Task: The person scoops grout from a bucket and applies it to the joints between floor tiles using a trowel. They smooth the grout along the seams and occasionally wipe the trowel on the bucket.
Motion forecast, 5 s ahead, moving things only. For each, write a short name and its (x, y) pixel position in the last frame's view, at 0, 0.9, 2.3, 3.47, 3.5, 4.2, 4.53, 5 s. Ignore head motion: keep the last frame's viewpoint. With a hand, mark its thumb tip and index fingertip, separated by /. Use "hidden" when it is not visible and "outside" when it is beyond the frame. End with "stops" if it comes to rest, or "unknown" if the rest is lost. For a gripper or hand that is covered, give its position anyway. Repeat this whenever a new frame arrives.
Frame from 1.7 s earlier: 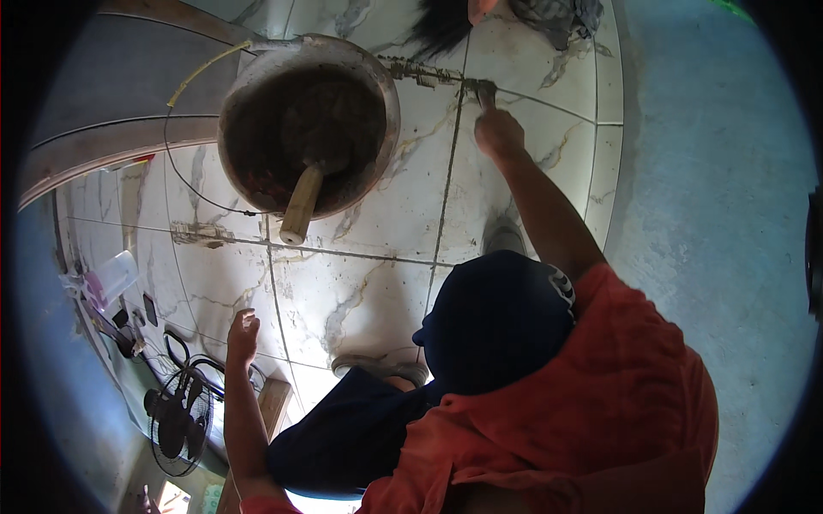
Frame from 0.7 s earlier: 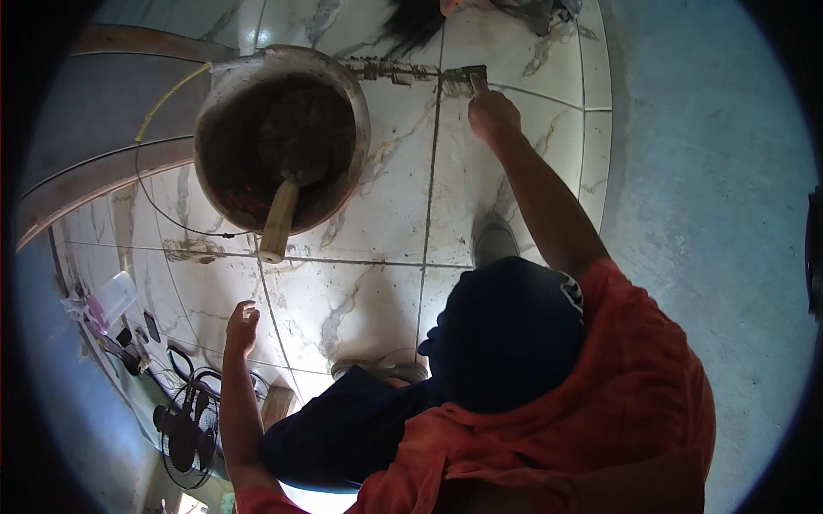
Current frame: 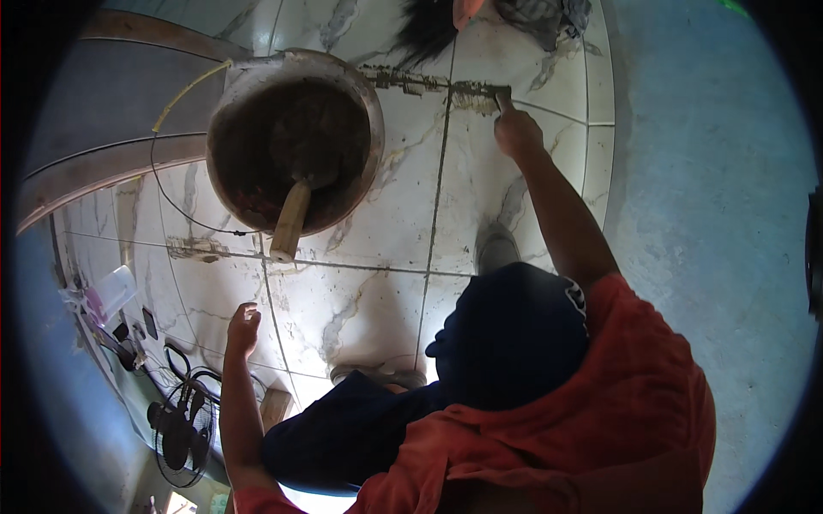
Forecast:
small metal grout scraper (putty knife): (503, 99) hidden (525, 111) (508, 124) (509, 126) (534, 121) (546, 122) (550, 138)
left hand: (257, 315)/(254, 306) (255, 335)/(249, 325) (257, 306)/(252, 298) stops
right hand: (500, 126)/(501, 104) (314, 120)/(318, 119) (529, 130)/(529, 111) (510, 140)/(510, 119) (511, 144)/(512, 122) (533, 145)/(534, 125) (544, 145)/(546, 126) (552, 157)/(553, 137)

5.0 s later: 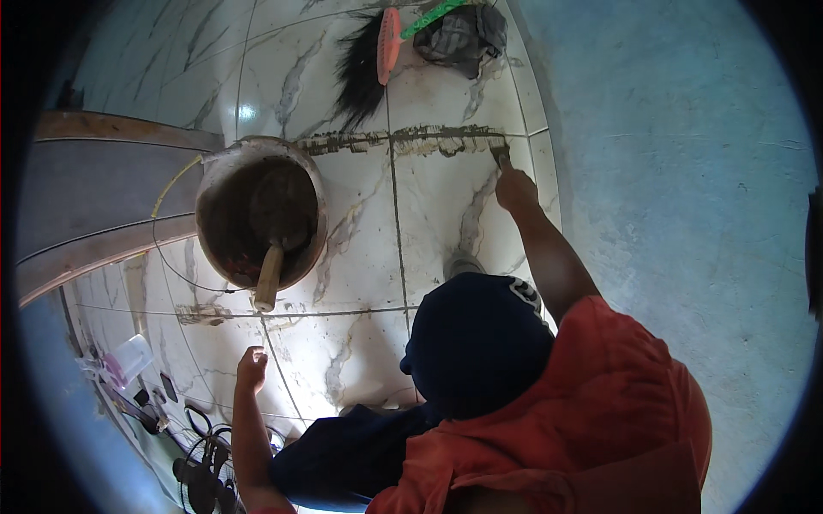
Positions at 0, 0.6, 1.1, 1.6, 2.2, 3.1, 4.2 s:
small metal grout scraper (putty knife): (502, 157) (514, 141) (516, 144) (520, 149) (489, 153) (479, 148) (522, 132)
right hand: (506, 174)/(505, 155) (519, 161)/(518, 145) (524, 151)/(522, 141) (520, 161)/(523, 143) (492, 161)/(491, 141) (493, 164)/(479, 149) (527, 149)/(525, 132)

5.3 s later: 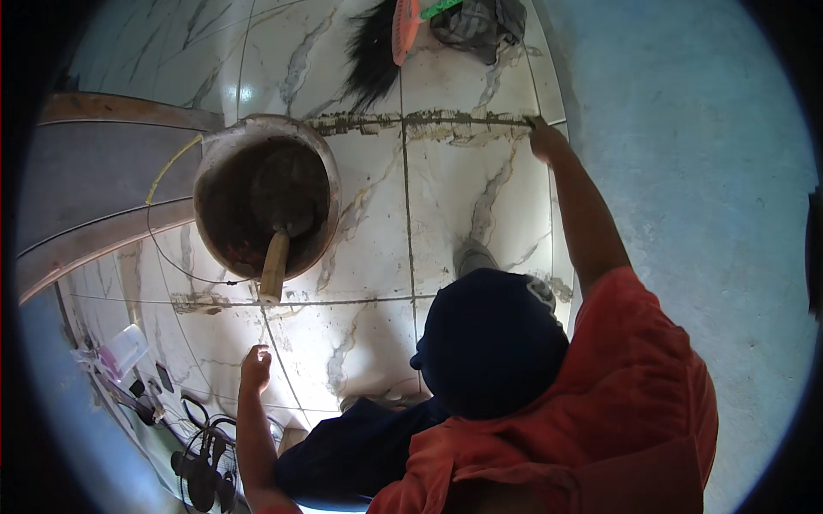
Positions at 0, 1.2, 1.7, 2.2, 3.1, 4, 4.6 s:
small metal grout scraper (putty knife): (532, 123) (497, 110) (488, 133) (471, 132) (442, 137) (423, 139) (416, 135)
left hand: (266, 354)/(264, 349) (265, 360)/(263, 354) (265, 363)/(263, 358) (268, 366)/(267, 361) (271, 377)/(270, 371) (273, 380)/(271, 373) (271, 373)/(270, 366)
right hand: (532, 133)/(527, 119) (500, 127)/(497, 110) (493, 142)/(488, 124) (476, 144)/(471, 123) (448, 144)/(441, 124) (432, 152)/(423, 128) (430, 158)/(420, 132)

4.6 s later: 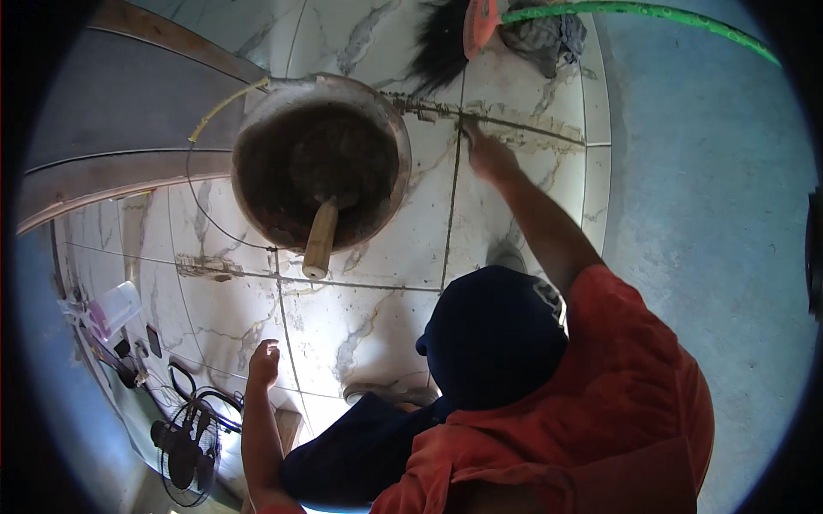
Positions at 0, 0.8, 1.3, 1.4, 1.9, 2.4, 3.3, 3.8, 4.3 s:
small metal grout scraper (putty knife): (468, 130) (454, 164) (475, 176) (465, 159) (470, 149) (468, 139) (471, 181) (462, 202) (464, 209)
left hand: (273, 351)/(272, 344) (268, 358)/(267, 350) (265, 350)/(264, 341) (266, 349)/(265, 341) (266, 348)/(264, 340) (270, 358)/(268, 349) (267, 345)/(265, 337) (266, 353)/(264, 344) (283, 372)/(278, 362)
right hand: (478, 155)/(471, 128) (473, 184)/(455, 167) (487, 186)/(469, 174) (480, 175)/(462, 163) (487, 164)/(472, 151) (485, 150)/(468, 137) (485, 194)/(471, 182) (477, 216)/(463, 203) (480, 224)/(469, 209)

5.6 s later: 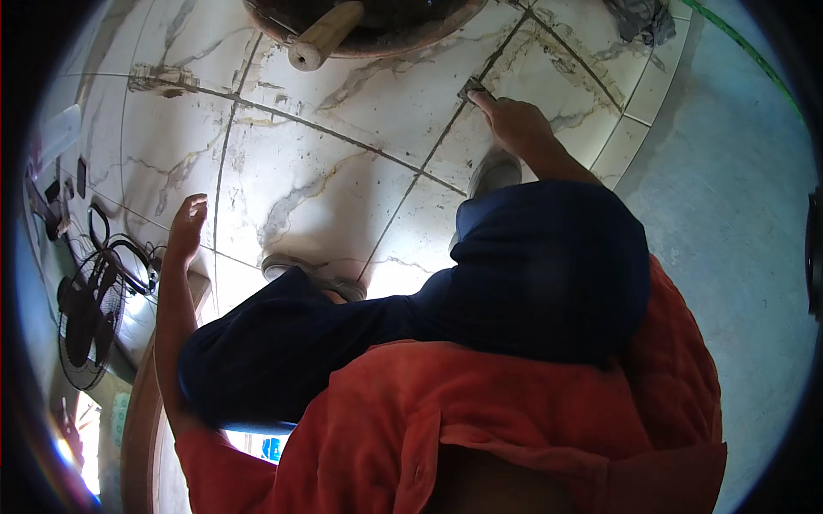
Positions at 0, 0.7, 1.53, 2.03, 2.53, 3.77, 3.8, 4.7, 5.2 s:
small metal grout scraper (putty knife): (475, 91) (529, 57) (547, 40) (582, 63) (579, 102) (608, 103) (607, 105) (596, 91) (566, 87)
left hand: (202, 206)/(203, 198) (198, 201)/(200, 193) (179, 202)/(182, 191) (178, 191)/(181, 181) (177, 180)/(180, 171) (177, 193)/(181, 182) (176, 192)/(179, 181) (178, 211)/(180, 198) (180, 203)/(183, 190)
right hand: (492, 118)/(482, 99) (534, 78)/(531, 60) (543, 55)/(550, 41) (576, 76)/(583, 64) (572, 112)/(584, 97) (602, 123)/(611, 109) (600, 123)/(608, 109) (588, 100)/(594, 89) (562, 92)/(580, 76)

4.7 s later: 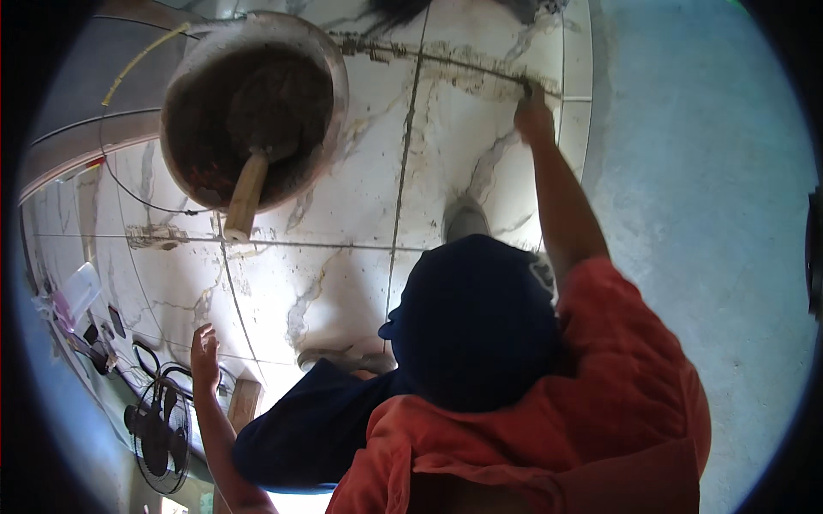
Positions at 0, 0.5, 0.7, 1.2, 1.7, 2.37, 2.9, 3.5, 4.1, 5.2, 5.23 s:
small metal grout scraper (putty knife): (530, 87) (498, 101) (490, 67) (482, 89) (504, 81) (481, 74) (252, 66) (379, 45) (485, 52) (487, 79) (488, 85)
left hand: (212, 336)/(210, 324) (211, 330)/(210, 318) (210, 331)/(207, 319) (211, 333)/(208, 320) (214, 333)/(212, 321) (210, 336)/(208, 325) (210, 334)/(205, 321) (218, 364)/(213, 349) (213, 352)/(211, 339) (206, 331)/(204, 319) (207, 332)/(205, 320)
right hand: (525, 101)/(528, 85) (496, 108)/(508, 82) (483, 92)/(489, 73) (481, 102)/(487, 80) (495, 96)/(504, 76) (480, 95)/(487, 73) (299, 73)/(268, 58) (256, 106)/(250, 103) (490, 63)/(480, 49) (497, 96)/(494, 85) (497, 102)/(495, 91)

